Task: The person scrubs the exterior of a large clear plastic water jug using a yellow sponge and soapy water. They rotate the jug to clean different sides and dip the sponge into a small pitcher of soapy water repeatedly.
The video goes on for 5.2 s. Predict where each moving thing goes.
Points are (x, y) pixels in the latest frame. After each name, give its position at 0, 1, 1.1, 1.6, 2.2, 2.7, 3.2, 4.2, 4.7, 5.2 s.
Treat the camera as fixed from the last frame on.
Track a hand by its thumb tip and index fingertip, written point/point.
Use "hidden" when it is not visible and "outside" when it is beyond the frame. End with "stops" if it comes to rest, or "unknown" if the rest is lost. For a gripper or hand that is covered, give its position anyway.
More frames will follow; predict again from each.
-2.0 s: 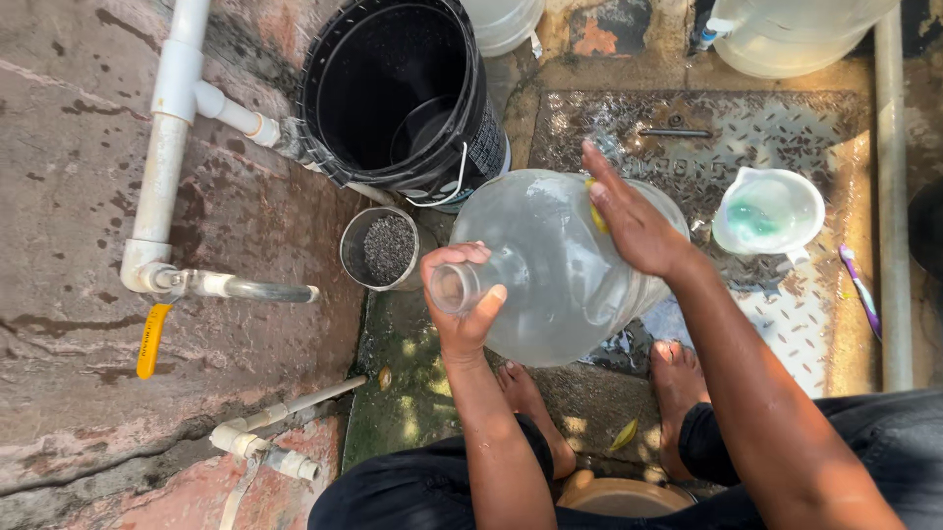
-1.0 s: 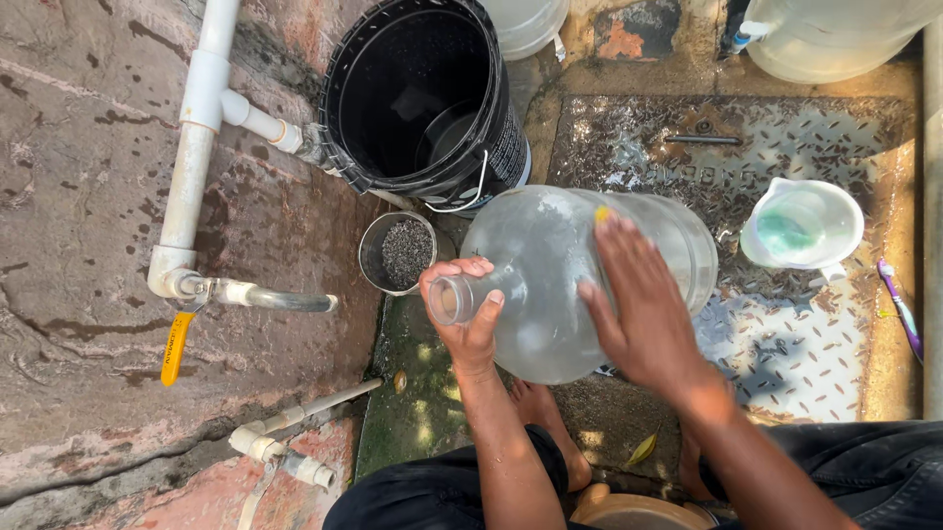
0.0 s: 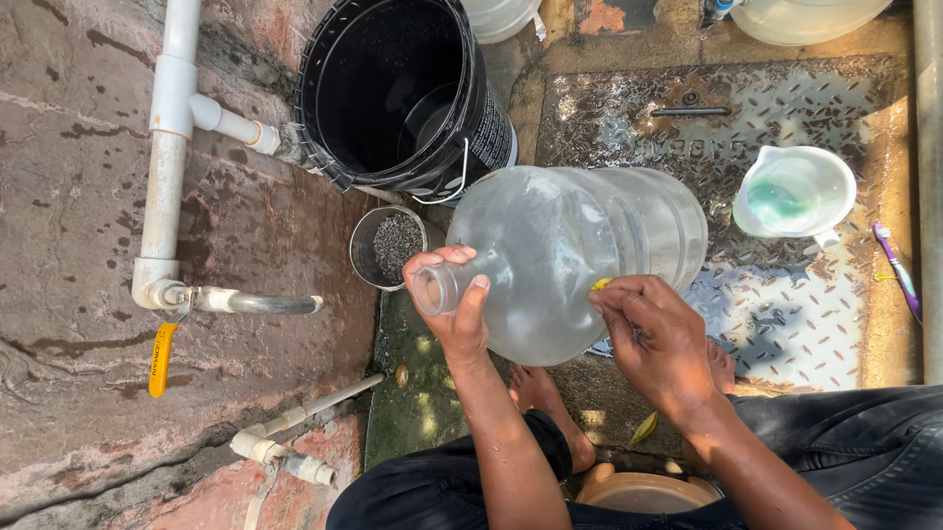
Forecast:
large clear plastic water jug: (563, 259) (575, 184) (583, 176) (579, 189) (582, 186) (566, 223) (530, 250) (533, 268) (541, 247) (553, 240)
yellow sponge: (603, 287) hidden hidden (736, 198) (577, 228) (610, 162) (544, 228) (626, 209) (678, 200) (589, 226)
left hand: (483, 276)/(435, 253) (588, 176)/(541, 145) (593, 172)/(547, 140) (583, 177)/(539, 145) (582, 173)/(544, 138) (521, 276)/(503, 219) (402, 295)/(378, 282) (373, 301)/(366, 289) (409, 268)/(391, 266) (414, 268)/(396, 265)
right hand: (607, 293)/(597, 282) (757, 204)/(762, 202) (749, 213)/(749, 210) (736, 199)/(739, 191) (574, 278)/(591, 215) (644, 184)/(614, 151) (548, 273)/(553, 206) (605, 226)/(623, 200) (656, 213)/(676, 177) (601, 268)/(613, 201)

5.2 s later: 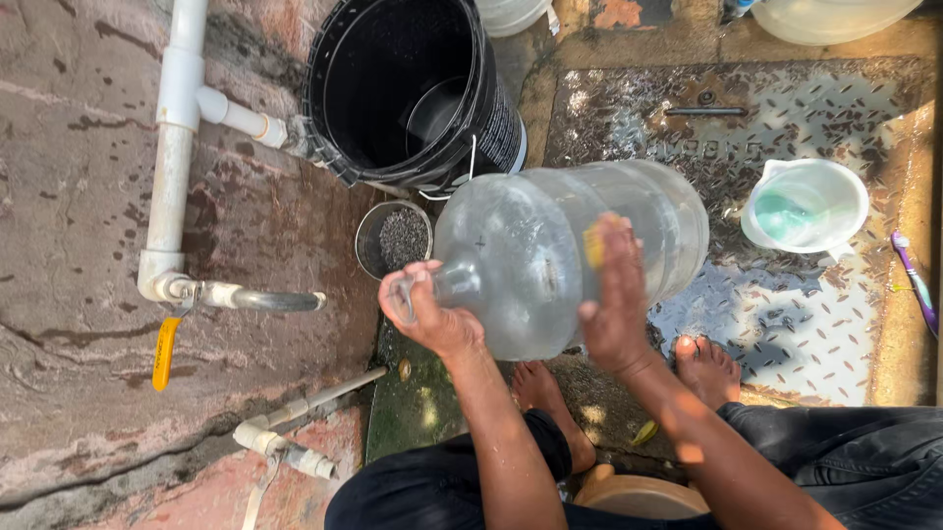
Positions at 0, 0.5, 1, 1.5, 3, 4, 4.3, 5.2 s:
large clear plastic water jug: (557, 256) (572, 255) (604, 227) (604, 213) (542, 279) (555, 294) (553, 290) (604, 198)
yellow sponge: (594, 246) (523, 198) (813, 198) (735, 168) (665, 220) (635, 232) (645, 216) (782, 190)
left hand: (418, 277)/(400, 273) (492, 257)/(455, 247) (623, 225)/(609, 173) (622, 197)/(587, 156) (420, 294)/(394, 281) (390, 318)/(378, 300) (413, 303)/(393, 288) (605, 179)/(564, 154)
right hand: (603, 289)/(619, 221) (532, 261)/(513, 216) (818, 201)/(814, 198) (743, 171)/(740, 156) (651, 234)/(658, 203) (614, 249)/(638, 207) (630, 231)/(632, 214) (778, 202)/(779, 204)

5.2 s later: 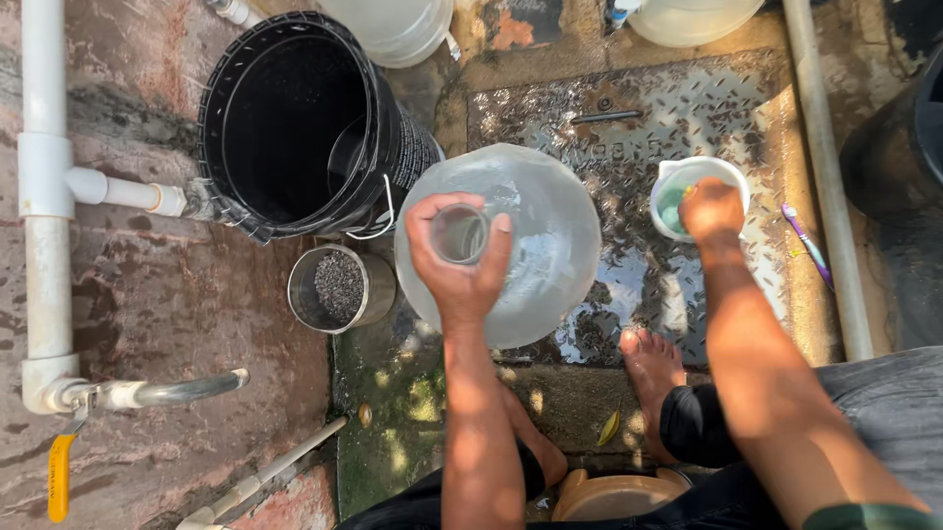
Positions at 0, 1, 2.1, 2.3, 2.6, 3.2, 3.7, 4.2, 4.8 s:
large clear plastic water jug: (501, 247) (471, 274) (470, 326) (465, 330) (472, 325) (461, 322) (467, 315) (478, 304) (472, 304)
yellow sponge: (688, 191) hidden hidden hidden (538, 320) (521, 278) (492, 267) (510, 337) (533, 298)
left hand: (498, 229)/(455, 209) (500, 236)/(457, 212) (432, 339)/(395, 305) (449, 334)/(414, 300) (465, 328)/(428, 293) (388, 342)/(351, 319) (390, 348)/(353, 320) (384, 334)/(350, 312) (387, 333)/(349, 315)
right hand: (686, 203)/(688, 204) (522, 231)/(518, 210) (471, 248)/(465, 198) (457, 288)/(446, 236) (509, 345)/(498, 287) (533, 267)/(524, 250) (497, 262)/(492, 247) (506, 357)/(513, 350) (529, 323)/(527, 313)

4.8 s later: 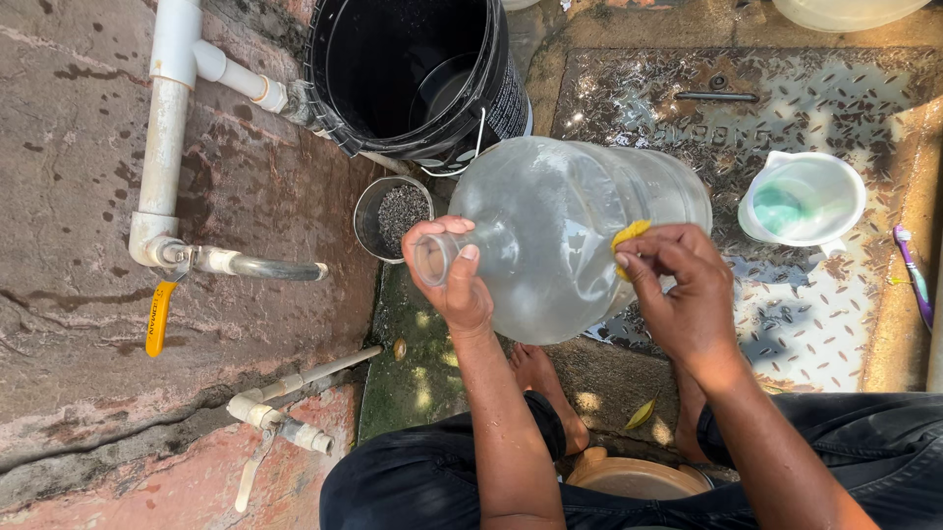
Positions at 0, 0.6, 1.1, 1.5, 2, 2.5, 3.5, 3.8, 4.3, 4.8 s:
large clear plastic water jug: (563, 236) (569, 231) (579, 229) (580, 226) (582, 227) (583, 226) (498, 223) (498, 223) (498, 223) (484, 245)
yellow sponge: (628, 240) (613, 269) (621, 271) (626, 266) (633, 263) (637, 261) (601, 201) (583, 217) (566, 222) (532, 275)
left hand: (470, 250)/(436, 226) (504, 246)/(468, 216) (521, 240)/(481, 212) (533, 238)/(487, 209) (538, 236)/(492, 208) (542, 237)/(496, 209) (605, 350)/(549, 284) (609, 362)/(574, 296) (385, 313)/(402, 266) (550, 258)/(518, 241)
right hand: (618, 264)/(617, 254) (601, 299)/(603, 283) (597, 306)/(605, 281) (604, 299)/(613, 277) (609, 293)/(619, 276) (613, 292)/(622, 275) (612, 284)/(596, 251) (611, 289)/(586, 255) (586, 298)/(563, 255) (520, 238)/(535, 154)

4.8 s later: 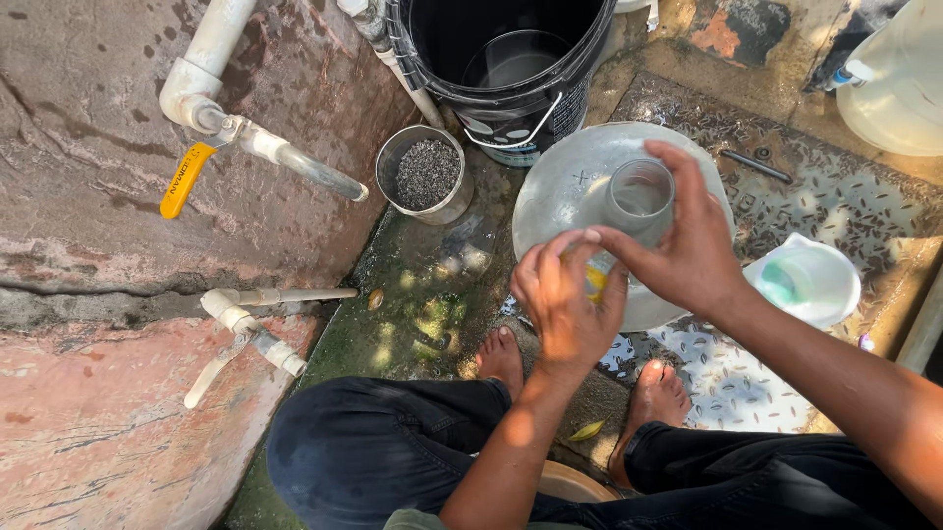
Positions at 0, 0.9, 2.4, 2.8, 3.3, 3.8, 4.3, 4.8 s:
large clear plastic water jug: (622, 224) (636, 227) (643, 218) (647, 214) stops
yellow sponge: (594, 280) hidden hidden (572, 216) (628, 259) (635, 256) (669, 291) (597, 249)
left hand: (617, 270)/(594, 242) (577, 178)/(561, 141) (595, 197)/(567, 140) (561, 218)/(544, 189) (624, 260)/(633, 253) (629, 255)/(633, 250) (671, 284)/(669, 274) (582, 238)/(579, 212)
right hand: (604, 238)/(653, 164) (622, 228)/(649, 171) (630, 215)/(665, 168) (635, 220)/(667, 167) (636, 221)/(667, 167) (638, 221)/(668, 169) (638, 222)/(671, 167) (640, 232)/(672, 166)

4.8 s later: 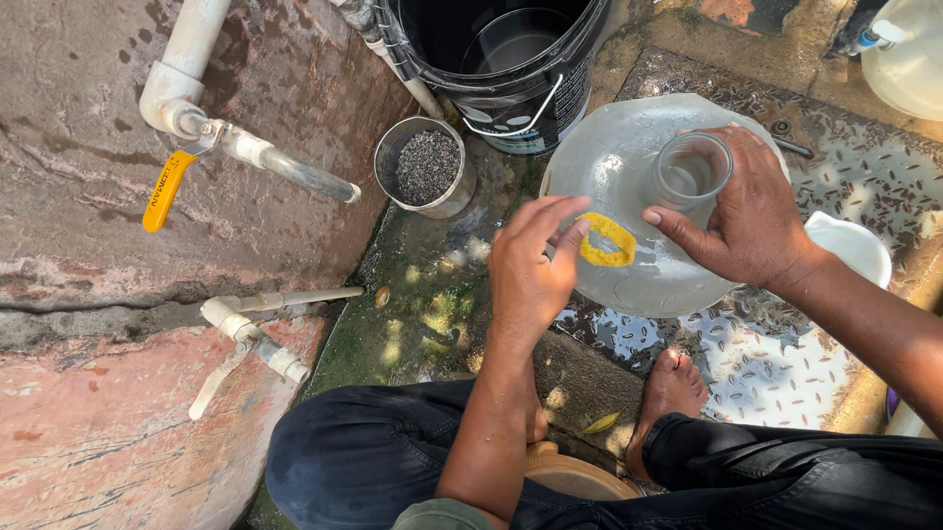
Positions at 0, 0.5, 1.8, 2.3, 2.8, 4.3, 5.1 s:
yellow sponge: (604, 240) (605, 243) (643, 279) (639, 281) (664, 272) (674, 250) (656, 274)
left hand: (588, 229)/(584, 202) (590, 235)/(588, 211) (614, 262)/(622, 258) (611, 252)/(620, 248) (629, 276)/(623, 259) (625, 252)/(627, 219) (631, 256)/(624, 208)
right hand: (650, 220)/(682, 148) (758, 167)/(792, 147) (670, 253)/(646, 268) (661, 265)/(639, 262) (688, 290)/(677, 244) (699, 272)/(696, 255) (686, 302)/(669, 273)

